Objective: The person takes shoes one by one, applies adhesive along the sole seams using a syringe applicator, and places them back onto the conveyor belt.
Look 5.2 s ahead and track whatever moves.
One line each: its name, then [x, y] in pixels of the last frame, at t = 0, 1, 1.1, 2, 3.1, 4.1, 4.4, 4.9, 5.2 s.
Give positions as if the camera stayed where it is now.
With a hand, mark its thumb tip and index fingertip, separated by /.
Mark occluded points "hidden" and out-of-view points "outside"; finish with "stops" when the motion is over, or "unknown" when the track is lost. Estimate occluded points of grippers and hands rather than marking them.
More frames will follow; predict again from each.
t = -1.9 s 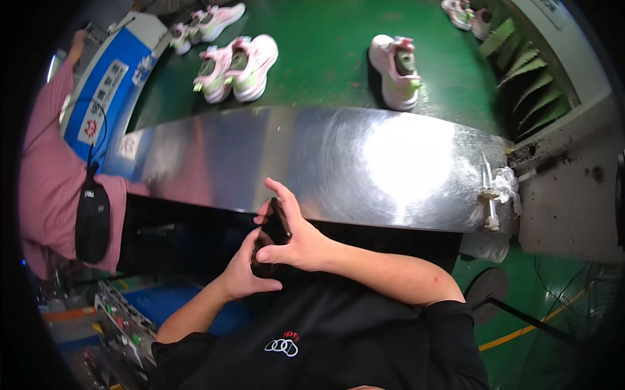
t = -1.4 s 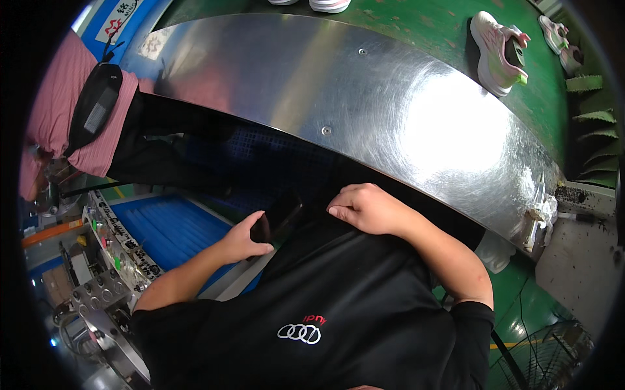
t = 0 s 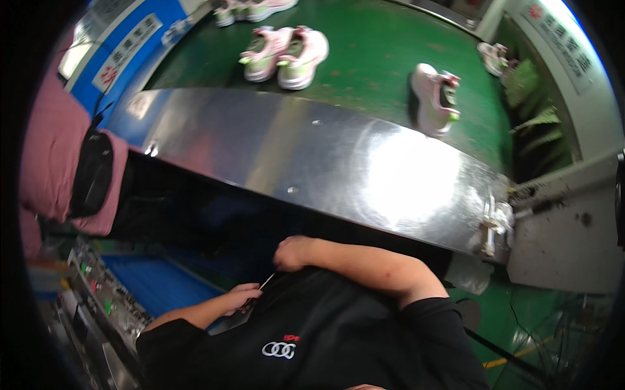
clear glue syringe: [489, 222] [489, 222] [489, 222] [489, 222] [489, 222] [477, 223] [472, 223] [472, 235] [471, 242]
pink and green sneaker: [435, 98] [435, 98] [435, 98] [435, 98] [435, 98] [442, 106] [440, 105] [411, 143] [395, 159]
left hand: [261, 294]/[263, 295] [274, 274]/[274, 270] [274, 279]/[270, 268] [274, 270]/[269, 262] [418, 119]/[417, 140] [435, 111]/[438, 121] [434, 105]/[434, 113] [376, 168]/[369, 185] [355, 145]/[355, 157]
right hand: [279, 270]/[284, 266] [273, 273]/[271, 271] [274, 273]/[273, 271] [271, 268]/[270, 265] [468, 257]/[490, 221] [455, 262]/[473, 214] [441, 254]/[474, 208] [446, 272]/[475, 227] [443, 279]/[474, 234]

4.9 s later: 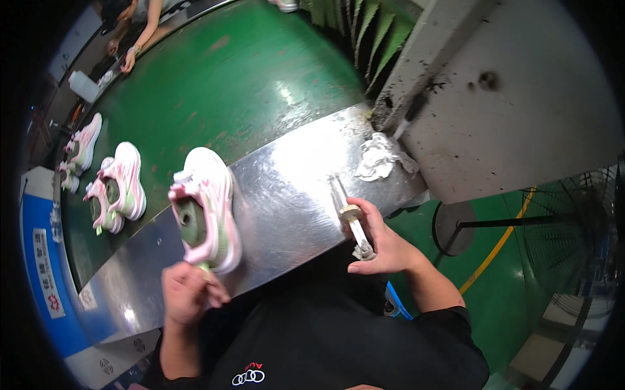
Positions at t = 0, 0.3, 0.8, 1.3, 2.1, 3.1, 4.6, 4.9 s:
clear glue syringe: [349, 214] [353, 224] [348, 230] [370, 224] [291, 252] [286, 251] [302, 260] [299, 265]
pink and green sneaker: [207, 210] [221, 221] [224, 218] [217, 236] [231, 264] [228, 264] [213, 254] [209, 251]
left hand: [198, 269]/[210, 281] [181, 252]/[192, 257] [187, 169]/[192, 175] [168, 216]/[181, 183] [195, 274]/[183, 219] [193, 274]/[180, 220] [168, 250]/[172, 201] [159, 240]/[178, 199]
right hand: [351, 271]/[350, 199] [355, 276]/[349, 213] [356, 283]/[339, 226] [427, 305]/[356, 206] [381, 349]/[212, 249] [387, 336]/[212, 246] [393, 327]/[268, 250] [388, 324]/[273, 253]

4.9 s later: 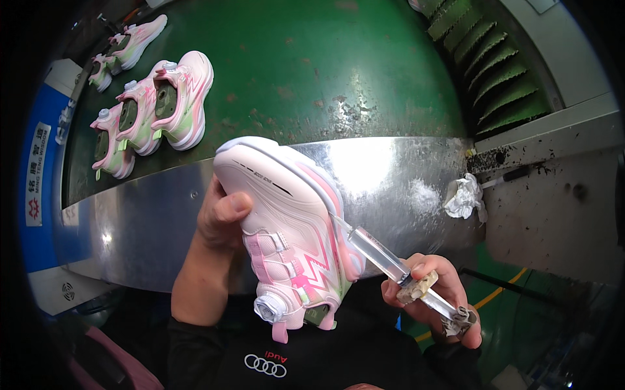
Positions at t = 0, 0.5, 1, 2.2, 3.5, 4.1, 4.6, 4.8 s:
clear glue syringe: [405, 279] [398, 287] [397, 297] [395, 314] [370, 299] [376, 305] [394, 330] [414, 347]
pink and green sneaker: [291, 229] [286, 224] [285, 224] [282, 227] [255, 258] [289, 266] [311, 267] [320, 269]
left hand: [244, 202]/[275, 152] [235, 183]/[269, 148] [225, 174]/[265, 150] [224, 151]/[257, 139] [183, 274]/[190, 260] [256, 337]/[254, 288] [299, 342]/[310, 292] [321, 336]/[339, 297]
right hand: [487, 346]/[410, 267] [471, 356]/[400, 276] [465, 362]/[398, 286] [447, 370]/[401, 310] [403, 364]/[370, 295] [404, 378]/[375, 299] outside/[390, 327] outside/[410, 344]

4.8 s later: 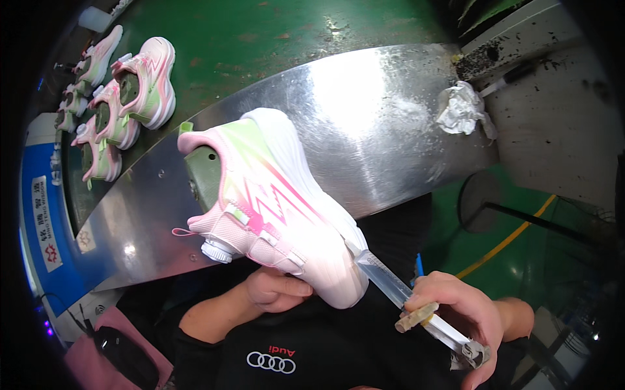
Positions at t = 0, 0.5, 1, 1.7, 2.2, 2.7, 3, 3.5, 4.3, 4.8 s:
clear glue syringe: [410, 303] [460, 314] [457, 302] [421, 289] [419, 285] [446, 223] [389, 183] [325, 169] [377, 150] [397, 151]
pink and green sneaker: [276, 207] [307, 198] [323, 188] [319, 165] [313, 161] [258, 216] [248, 210] [246, 203] [225, 174] outside
left hand: [305, 290]/[328, 242] [356, 255]/[369, 202] [371, 229]/[372, 173] [371, 212]/[397, 185] [374, 208]/[397, 181] [255, 297]/[277, 249] [182, 280]/[177, 264] [250, 263]/[179, 215] [207, 212]/[146, 164] [276, 2]/outside
right hand: outside/[403, 300] outside/[459, 318] outside/[462, 313] [389, 350]/[414, 312] [387, 342]/[411, 303] [402, 297]/[452, 227] [357, 269]/[396, 171] [310, 275]/[328, 159] [340, 240]/[380, 130] [357, 215]/[397, 142]

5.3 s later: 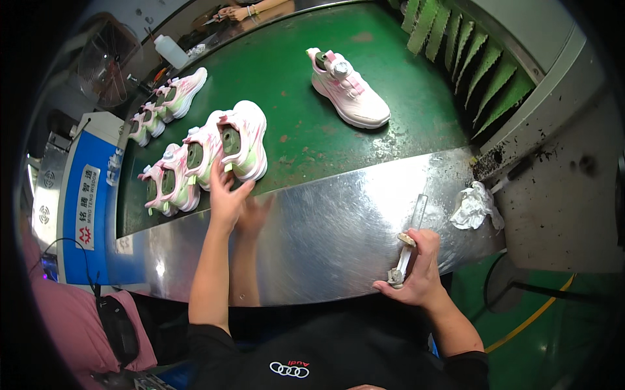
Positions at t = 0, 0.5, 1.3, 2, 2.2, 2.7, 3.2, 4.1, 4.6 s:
clear glue syringe: [409, 239] [399, 243] [404, 239] [421, 261] [433, 274] [388, 262] [356, 269] [363, 275] [372, 271]
pink and green sneaker: [243, 141] [311, 109] [298, 223] [291, 226] [304, 232] [297, 251] [291, 263] [289, 251] [290, 240]
left hand: [246, 181]/[218, 160] [314, 123]/[292, 89] [258, 256]/[247, 220] [268, 175]/[278, 164] [254, 199]/[282, 178] [280, 247]/[285, 197] [285, 267]/[290, 213] [275, 250]/[279, 198] [258, 220]/[280, 184]
right hand: [376, 282]/[410, 233] [371, 282]/[398, 236] [368, 281]/[405, 228] [393, 296]/[429, 241] [404, 314]/[432, 257] [498, 338]/[378, 237] [477, 345]/[339, 255] [461, 358]/[357, 260] [448, 344]/[371, 258]

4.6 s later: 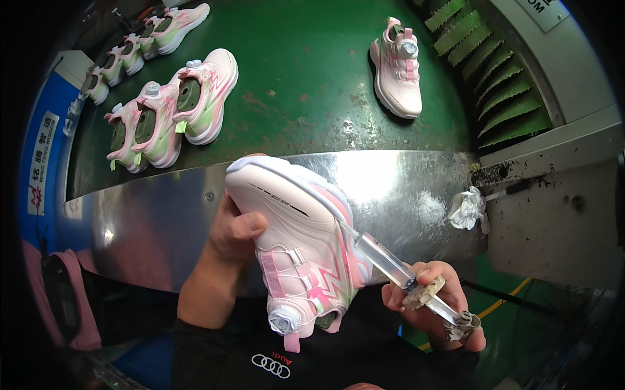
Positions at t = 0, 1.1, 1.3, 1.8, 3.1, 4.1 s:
clear glue syringe: [413, 286] [400, 315] [400, 322] [398, 325] [379, 302] [377, 322]
pink and green sneaker: [298, 244] [295, 233] [294, 232] [292, 233] [255, 245] [277, 270]
left hand: [256, 217]/[278, 161] [235, 180]/[275, 161] [234, 176]/[273, 158] [233, 168]/[268, 156] [206, 263]/[206, 226] [259, 341]/[261, 295]
right hand: [488, 349]/[418, 273] [459, 374]/[400, 310] [456, 378]/[400, 318] [444, 382]/[401, 323] [410, 364]/[379, 300] [403, 387]/[376, 319]

